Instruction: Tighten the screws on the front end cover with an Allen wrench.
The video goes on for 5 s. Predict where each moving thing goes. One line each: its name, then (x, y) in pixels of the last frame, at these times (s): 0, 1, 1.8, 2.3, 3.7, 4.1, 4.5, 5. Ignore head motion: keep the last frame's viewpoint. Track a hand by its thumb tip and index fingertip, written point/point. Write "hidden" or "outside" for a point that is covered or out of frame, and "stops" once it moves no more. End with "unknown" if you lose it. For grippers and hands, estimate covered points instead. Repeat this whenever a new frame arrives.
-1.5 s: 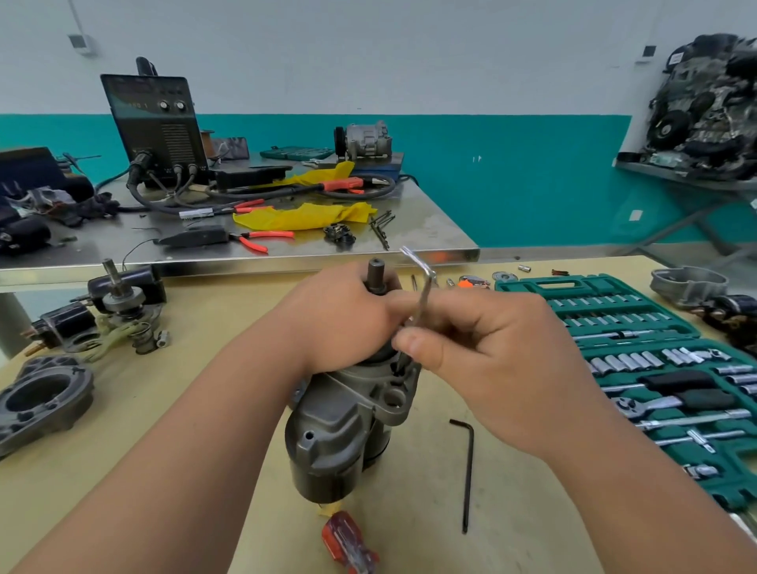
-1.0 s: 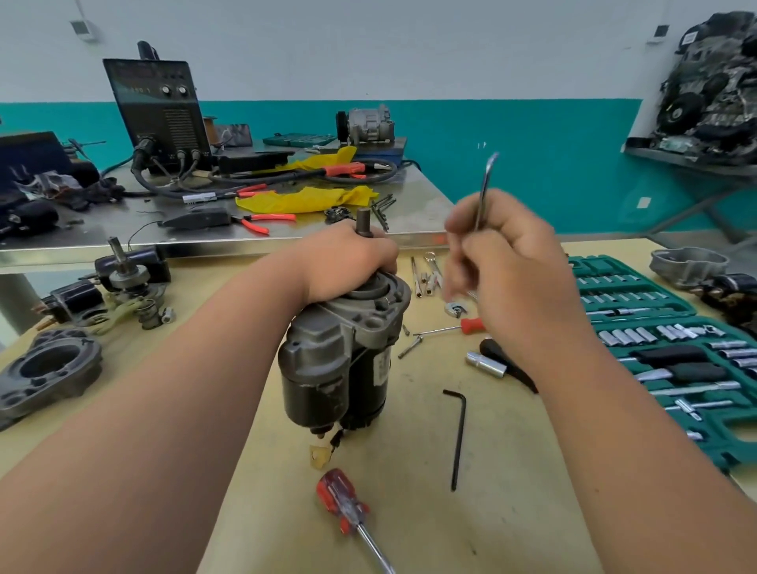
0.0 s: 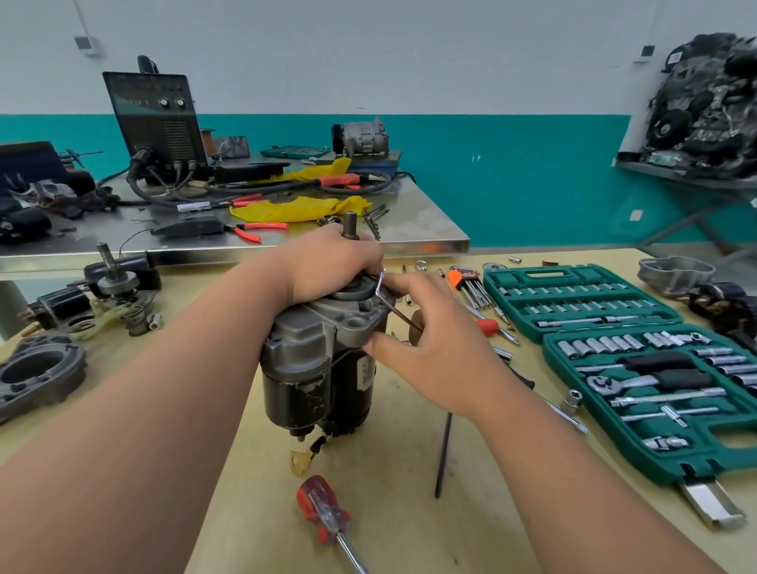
starter motor: (325, 352) (319, 356) (323, 363) (324, 376) (318, 379) stops
silver Allen wrench: (400, 312) (388, 313) (416, 378) (484, 334) (389, 373) (404, 380) (405, 376) (382, 396)
left hand: (380, 262)/(368, 276) (368, 267)/(371, 280) (380, 269)/(374, 286) (368, 272)/(360, 289) (368, 277)/(370, 295) stops
right hand: (356, 336)/(370, 275) (347, 337)/(360, 279) (370, 358)/(368, 302) (431, 318)/(405, 356) (357, 370)/(360, 389) (346, 375)/(386, 368) (355, 365)/(391, 354) (351, 353)/(339, 313)

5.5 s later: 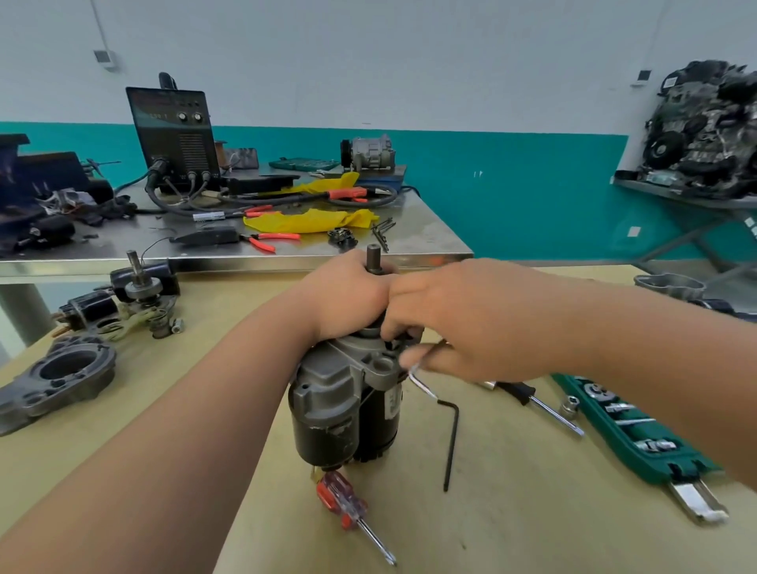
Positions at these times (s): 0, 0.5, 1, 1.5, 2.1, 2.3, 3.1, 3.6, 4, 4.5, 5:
silver Allen wrench: (423, 361) (556, 221) (501, 319) (505, 302) (513, 262) (482, 287) (413, 344) (419, 339) (410, 331) (454, 385) (484, 424)
long metal screw: hidden hidden hidden hidden (447, 298) (416, 323) hidden hidden hidden (392, 333) (392, 333)
left hand: (400, 288)/(399, 305) (406, 289)/(404, 304) (411, 286)/(400, 300) (411, 288)/(399, 301) (410, 286)/(397, 299) (414, 288)/(387, 300) (422, 272)/(384, 297) (419, 279)/(380, 287) (416, 279)/(372, 294) (421, 282)/(422, 309) (416, 281)/(416, 307)
right hand: (386, 348)/(369, 332) (483, 242)/(489, 261) (495, 332)/(495, 335) (430, 341)/(416, 336) (459, 284)/(448, 277) (422, 293)/(403, 290) (394, 327)/(375, 324) (388, 327)/(381, 336) (380, 322)/(390, 335) (497, 386)/(498, 374) (442, 395)/(460, 418)

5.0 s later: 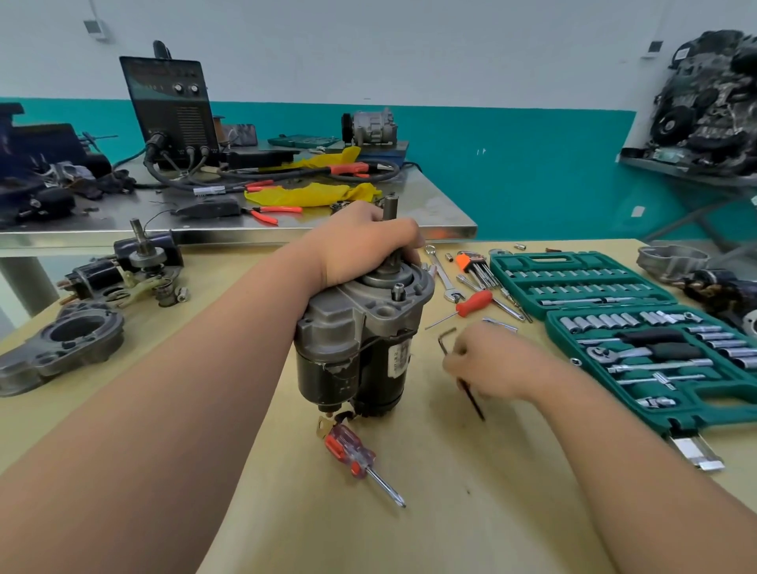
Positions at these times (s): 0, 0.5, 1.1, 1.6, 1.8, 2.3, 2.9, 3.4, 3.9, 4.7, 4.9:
starter motor: (360, 334) (360, 334) (364, 331) (365, 331) (369, 329) (384, 337) (379, 339) (386, 339) stops
black Allen wrench: (470, 395) (426, 200) (421, 205) (412, 203) (425, 203) (434, 201) (420, 202) (429, 203) (438, 195) (424, 196) (432, 149)
long metal screw: (399, 291) (401, 291) (403, 290) (407, 288) (414, 285) (414, 285) hidden hidden hidden hidden hidden
left hand: (424, 236)/(423, 265) (419, 231)/(401, 255) (400, 241)/(383, 249) (407, 234)/(392, 251) (414, 238)/(404, 247) (391, 259)/(409, 263) (428, 269)/(414, 289) (435, 264)/(414, 283) (431, 266)/(416, 289) (427, 259)/(411, 287) (422, 260)/(434, 283)
right hand: (447, 356)/(464, 377) (423, 208)/(400, 200) (392, 211)/(416, 231) (397, 216)/(405, 228) (403, 211)/(423, 227) (407, 208)/(422, 219) (406, 199)/(393, 205) (408, 193)/(427, 213) (417, 188)/(405, 191) (430, 138)/(422, 133) (418, 144)/(417, 146)

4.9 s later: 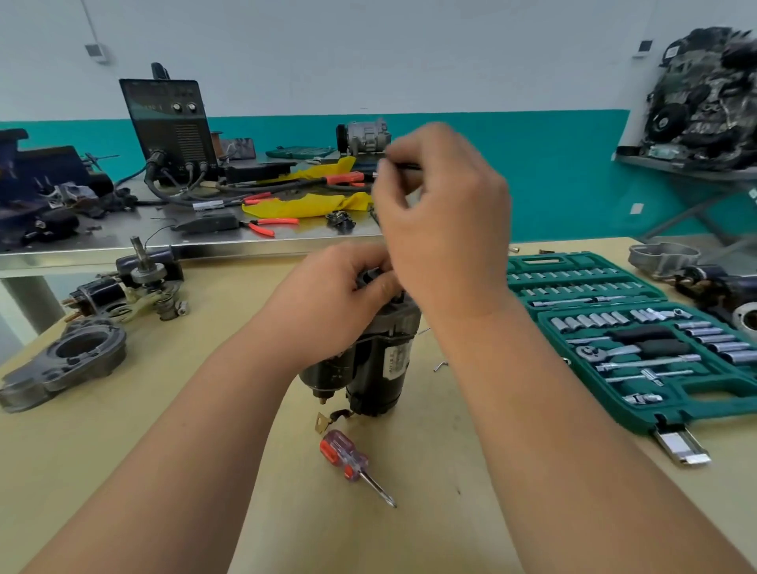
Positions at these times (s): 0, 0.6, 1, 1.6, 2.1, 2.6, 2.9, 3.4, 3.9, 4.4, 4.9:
starter motor: (373, 346) (369, 339) (373, 341) (382, 339) (381, 340) (379, 339) (382, 341) (383, 341) (385, 343) (391, 343) (393, 344)
black Allen wrench: (402, 168) (414, 222) (401, 215) (438, 216) (415, 214) (406, 222) (416, 213) (430, 219) (418, 207) (442, 213) (436, 221)
left hand: (404, 270)/(416, 291) (403, 270)/(390, 287) (404, 267)/(403, 286) (421, 267)/(423, 287) (417, 270)/(393, 297) (416, 274)/(399, 295) (426, 269)/(409, 277) (418, 276)/(418, 276) (417, 261)/(414, 267) (435, 275)/(422, 273) (429, 270)/(432, 280)
right hand: (393, 162)/(393, 164) (392, 158)/(396, 190) (408, 160)/(413, 168) (421, 166)/(407, 174) (403, 153)/(381, 161) (401, 205)/(379, 211) (400, 203)/(402, 215) (416, 224)/(402, 231) (387, 212)/(420, 239) (417, 221)/(436, 245) (424, 210)/(422, 223)

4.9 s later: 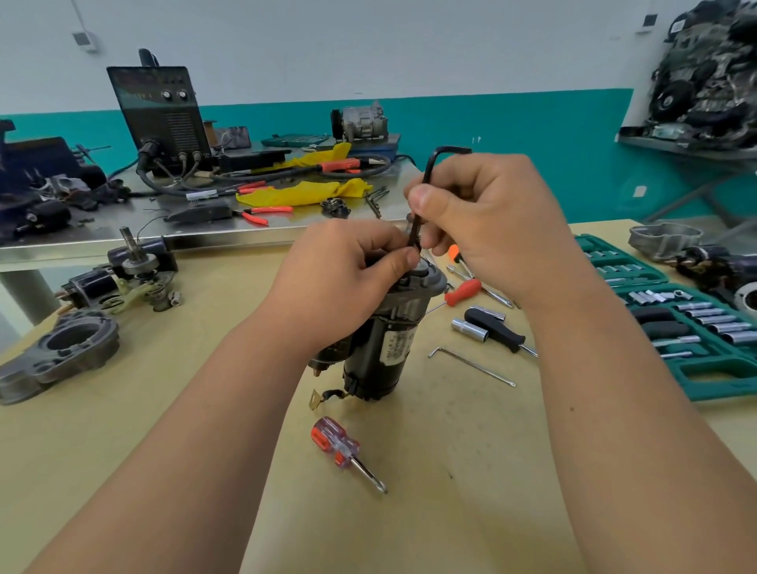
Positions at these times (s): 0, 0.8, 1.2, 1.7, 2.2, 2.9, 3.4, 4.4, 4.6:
black Allen wrench: (421, 199) (416, 195) (418, 194) (418, 196) (395, 201) (392, 201) (395, 192) (393, 202) (377, 199)
left hand: (416, 251)/(419, 262) (411, 250)/(406, 256) (415, 247)/(407, 256) (411, 250)/(398, 258) (398, 252)/(395, 262) (403, 251)/(396, 253) (403, 245)/(402, 257) (396, 258)/(384, 262) (386, 252)/(381, 260)
right hand: (409, 188)/(406, 201) (396, 185)/(412, 209) (391, 191)/(418, 219) (381, 189)/(417, 219) (362, 198)/(384, 219) (367, 197)/(395, 231) (370, 197)/(396, 224) (361, 197)/(405, 235) (360, 198)/(357, 214)

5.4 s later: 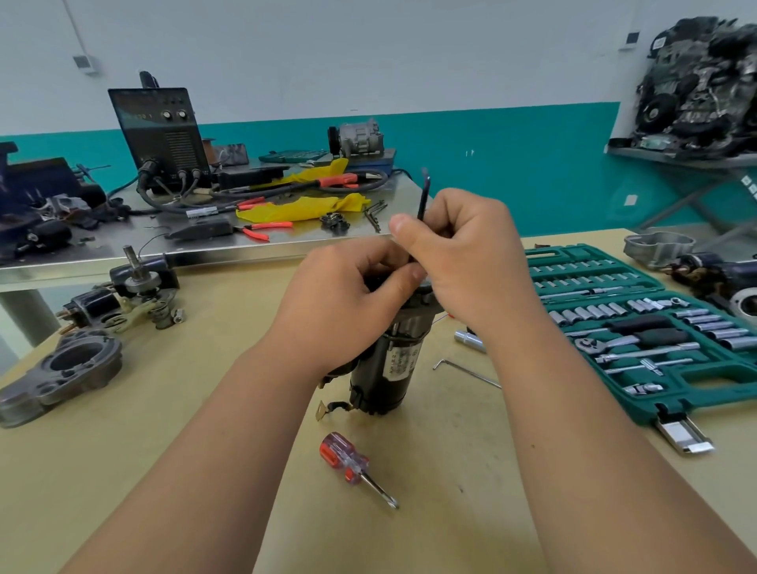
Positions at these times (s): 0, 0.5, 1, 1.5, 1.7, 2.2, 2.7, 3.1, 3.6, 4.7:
starter motor: (386, 346) (382, 345) (384, 345) (385, 345) (381, 346) (381, 353) (386, 341) (387, 328) (373, 328) (372, 332)
black Allen wrench: (420, 215) (412, 220) (413, 220) (409, 224) (420, 222) (429, 247) (431, 273) (431, 275) (420, 273) (405, 276)
left hand: (417, 260)/(418, 274) (412, 263)/(406, 274) (412, 266)/(415, 279) (411, 267)/(404, 287) (416, 273)/(406, 280) (421, 317)/(414, 265) (423, 320)/(408, 252) (402, 337)/(375, 255) (378, 337)/(343, 264) (370, 337)/(339, 291)
right hand: (387, 214)/(425, 245) (379, 215)/(411, 243) (390, 220)/(384, 231) (392, 219)/(399, 244) (396, 214)/(420, 245) (433, 255)/(392, 248) (412, 280)/(404, 285) (409, 278)/(397, 289) (392, 282)/(379, 293) (377, 284)/(365, 285)

